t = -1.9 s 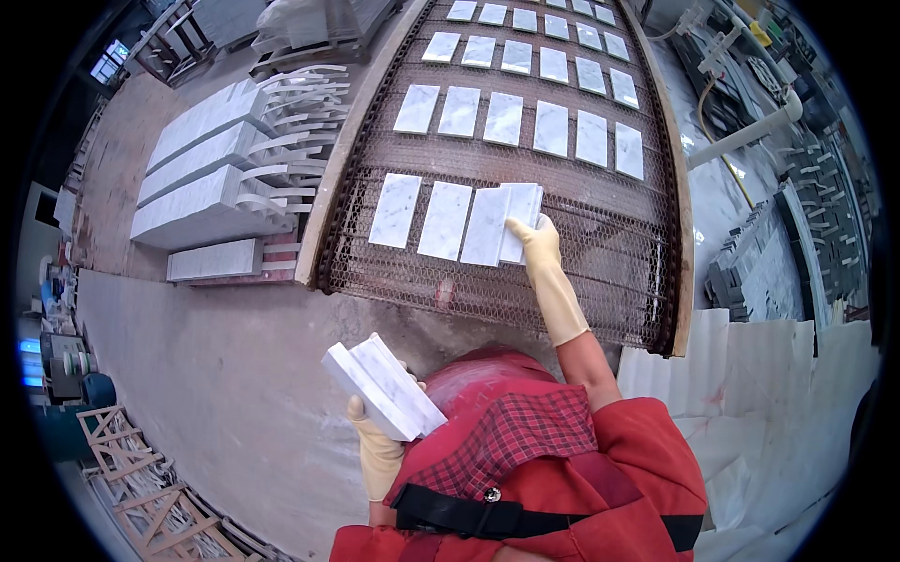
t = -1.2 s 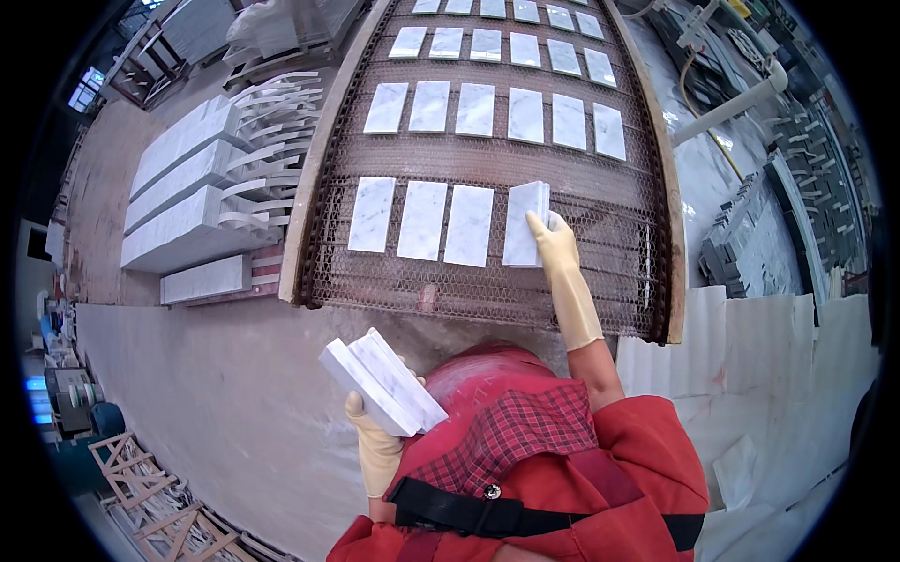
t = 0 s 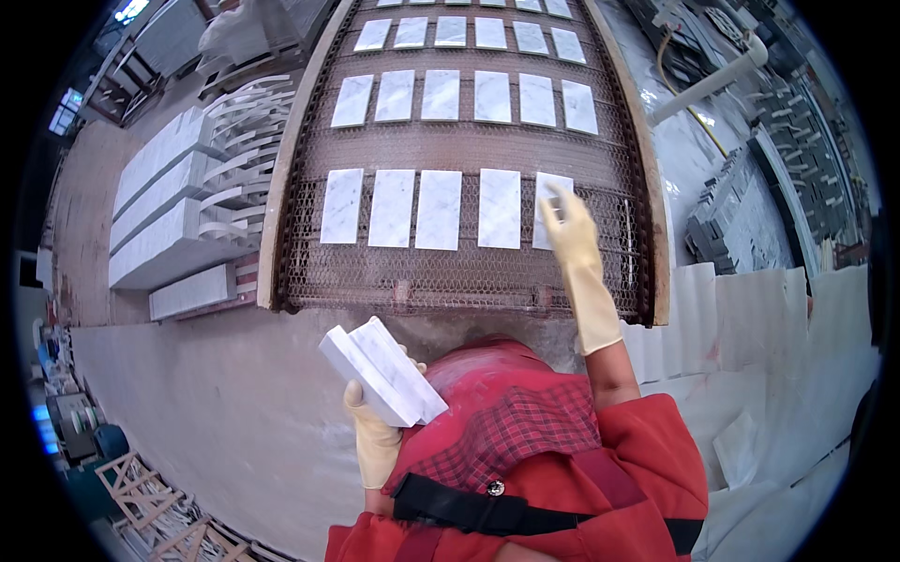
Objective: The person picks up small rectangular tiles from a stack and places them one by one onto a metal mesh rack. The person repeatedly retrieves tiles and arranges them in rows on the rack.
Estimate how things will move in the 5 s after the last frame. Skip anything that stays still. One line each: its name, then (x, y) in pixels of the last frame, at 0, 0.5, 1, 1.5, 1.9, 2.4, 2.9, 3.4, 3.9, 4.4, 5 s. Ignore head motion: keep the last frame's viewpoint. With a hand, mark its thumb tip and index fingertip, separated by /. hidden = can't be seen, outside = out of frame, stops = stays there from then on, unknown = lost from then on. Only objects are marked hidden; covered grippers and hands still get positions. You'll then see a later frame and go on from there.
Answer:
white marble tile: hidden hidden hidden hidden hidden (503, 316) (592, 217) (579, 226) stops
stack of white marble tiles: (382, 372) (385, 391) (378, 403) (376, 384) (420, 353) (448, 340) (428, 359) (427, 359) (456, 333) (464, 318) (471, 314)
left hand: (347, 386)/(382, 338) (350, 405)/(387, 360) (344, 419)/(380, 377) (346, 404)/(383, 354) (396, 360)/(425, 308) (436, 334)/(460, 318) (415, 360)/(431, 339) (406, 368)/(432, 338) (451, 329)/(447, 314) (447, 344)/(448, 334) (384, 341)/(383, 333)
right hand: (541, 200)/(551, 183) (423, 247)/(416, 219) (429, 241)/(421, 214) (401, 364)/(413, 348) (442, 352)/(446, 357) (513, 312)/(514, 321) (604, 209)/(606, 213) (478, 342)/(475, 333) (465, 338)/(457, 328) (470, 318)/(464, 318) (479, 306)/(473, 309)

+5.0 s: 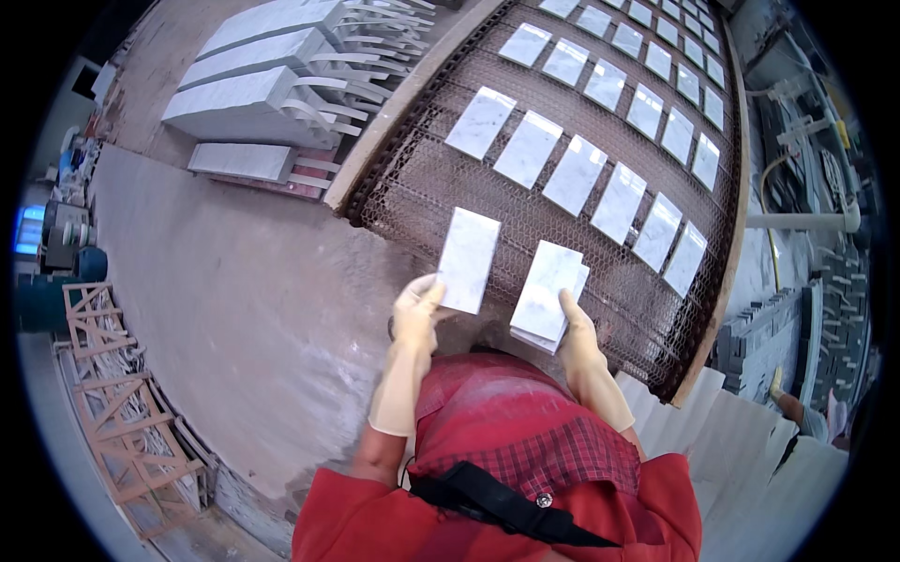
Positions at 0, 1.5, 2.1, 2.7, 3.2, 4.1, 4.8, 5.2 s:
stack of white marble tiles: (548, 295) (497, 277) (529, 289) (526, 289) (532, 284) (576, 308) hidden hidden
white marble tile: (468, 260) (422, 218) stops
left hand: (441, 281)/(442, 274) (457, 286)/(465, 284) (442, 262)/(446, 262) (467, 318)/(466, 312) (498, 312)/(504, 324) (485, 328)/(494, 331) (471, 334)/(479, 334) (466, 337)/(473, 336)
right hand: (565, 289)/(549, 292) (501, 277)/(497, 276) (530, 281)/(528, 281) (535, 282)/(529, 284) (537, 281)/(536, 281) (583, 302)/(581, 304) (620, 310)/(611, 318) (622, 320)/(614, 327)

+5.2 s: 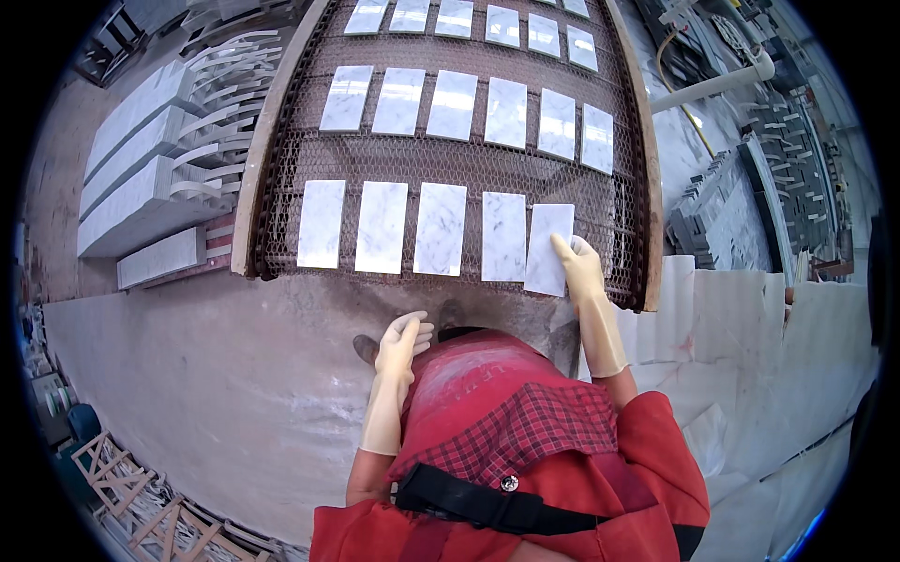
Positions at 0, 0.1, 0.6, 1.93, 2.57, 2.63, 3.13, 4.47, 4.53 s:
white marble tile: (548, 249) (548, 249) (545, 247) (556, 211) stops
stack of white marble tiles: hidden hidden hidden hidden hidden hidden (170, 241) (191, 244) (192, 244)
left hand: (414, 318)/(420, 314) (413, 318)/(420, 314) (416, 330)/(422, 326) (293, 413)/(299, 407) (219, 367)/(219, 361) (211, 352)/(210, 346) (186, 280)/(181, 273) (210, 250)/(197, 233) (211, 250)/(198, 234)
right hand: (554, 235)/(550, 246) (552, 237)/(549, 247) (551, 234)/(547, 244) (267, 382)/(264, 368) (196, 346)/(197, 337) (186, 334)/(188, 326) (195, 286)/(204, 280) (206, 287)/(215, 287) (207, 287)/(216, 287)

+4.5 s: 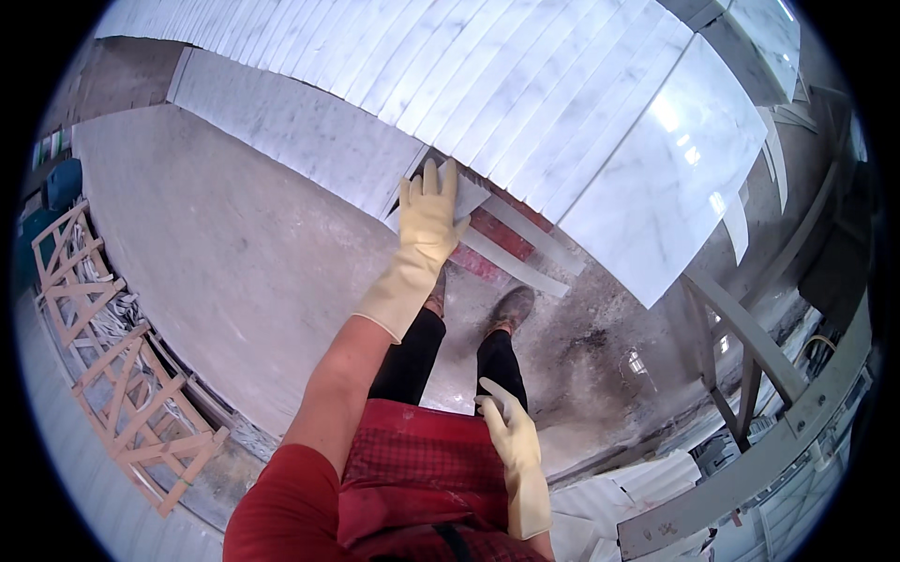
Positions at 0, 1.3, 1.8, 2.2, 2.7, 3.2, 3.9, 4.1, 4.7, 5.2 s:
stack of white marble tiles: (439, 198) (471, 493) outside outside outside outside outside outside outside outside
white marble tile: hidden hidden hidden hidden hidden hidden (701, 545) (720, 526) (723, 500) (723, 521)
left hand: (462, 220)/(451, 163) (460, 488)/(479, 425) outside/(520, 559) outside outside outside/(651, 559) outside/(658, 544) outside/(650, 555) outside/(634, 555) outside/(647, 561)
right hand: (486, 401)/(486, 382) (493, 466)/(476, 450) outside outside outside outside (703, 550)/(702, 541) (722, 533)/(717, 526) (728, 507)/(721, 502) outside

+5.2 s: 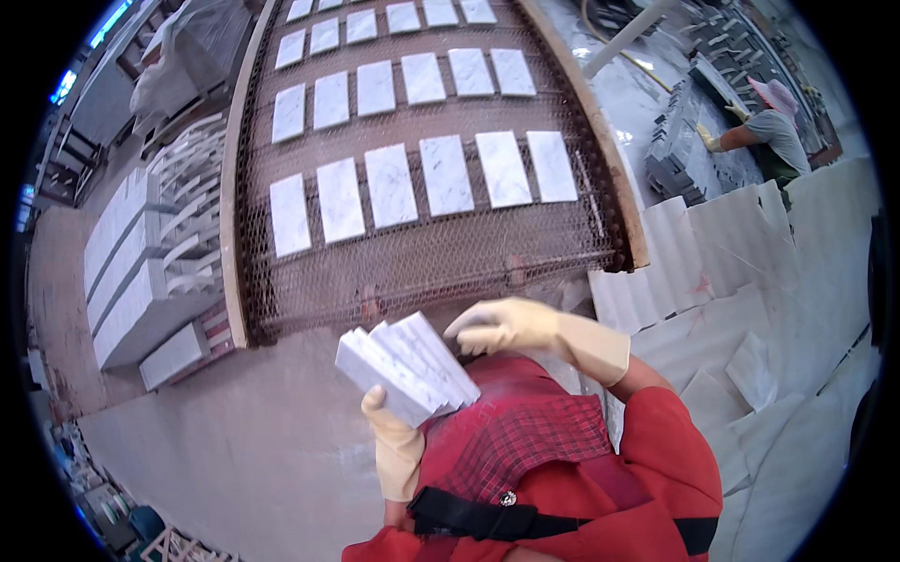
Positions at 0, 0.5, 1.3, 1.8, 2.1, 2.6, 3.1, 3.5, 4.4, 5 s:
stack of white marble tiles: (406, 370) (415, 363) (372, 402) (325, 409) (312, 393) (319, 377) (322, 371) (324, 371) (354, 399) (362, 395)
dark-veined white marble tile: hidden hidden (414, 350) (323, 332) (321, 329) (309, 331) (312, 317) stops
white marble tile: hidden hidden hidden hidden hidden (339, 321) (368, 318) (369, 314) (368, 308) (364, 306)
left hand: (372, 391)/(391, 337) (395, 382)/(408, 334) (358, 412)/(363, 379) (313, 419)/(325, 380) (301, 402)/(315, 366) (308, 385)/(311, 354) (312, 379)/(313, 350) (314, 378)/(315, 349) (347, 406)/(350, 375) (357, 404)/(360, 372)
right hand: (460, 338)/(457, 336) (439, 354)/(443, 345) (421, 332)/(427, 332) (328, 318)/(342, 317) (325, 320)/(342, 314) (331, 316)/(350, 308) (362, 307)/(379, 304) (364, 298)/(376, 296) (371, 275)/(381, 295) (371, 288)/(378, 289)

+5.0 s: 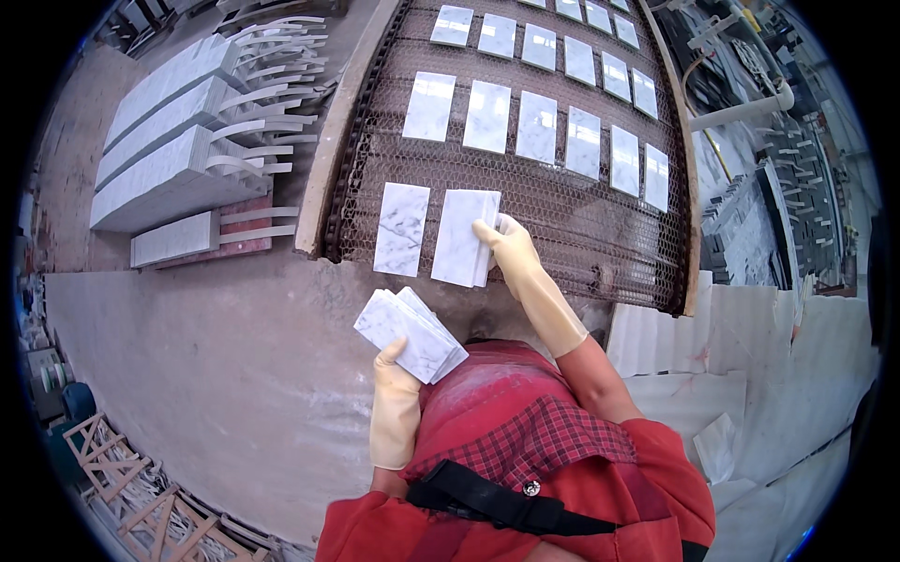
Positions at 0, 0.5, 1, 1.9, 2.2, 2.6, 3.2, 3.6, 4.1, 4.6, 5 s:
stack of white marble tiles: (408, 334) (411, 348) (419, 352) (419, 356) (439, 340) (472, 328) (466, 341) (480, 337) (484, 336) (504, 333) (512, 325)
white marble tile: (488, 240) (516, 246) (521, 247) (524, 239) stops
white marble tile: hidden hidden hidden hidden hidden (528, 311) (576, 249) stops
white marble tile: hidden hidden hidden hidden hidden hidden hidden (603, 255) (610, 259) (621, 263) (621, 263)
left hand: (402, 341)/(411, 310) (401, 360)/(418, 319) (400, 368)/(419, 307) (403, 376)/(428, 313) (429, 358)/(452, 288) (461, 322)/(488, 299) (455, 332)/(467, 309) (473, 332)/(483, 308) (480, 341)/(494, 311) (498, 338)/(514, 298) (507, 311)/(526, 300)
right hand: (476, 223)/(475, 229) (523, 228)/(521, 233) (537, 245)/(548, 227) (464, 278)/(454, 251) (464, 354)/(464, 334) (527, 301)/(516, 302) (578, 231)/(569, 247) (606, 235)/(596, 251) (619, 244)/(612, 256) (537, 336)/(527, 333) (559, 309)/(551, 309)

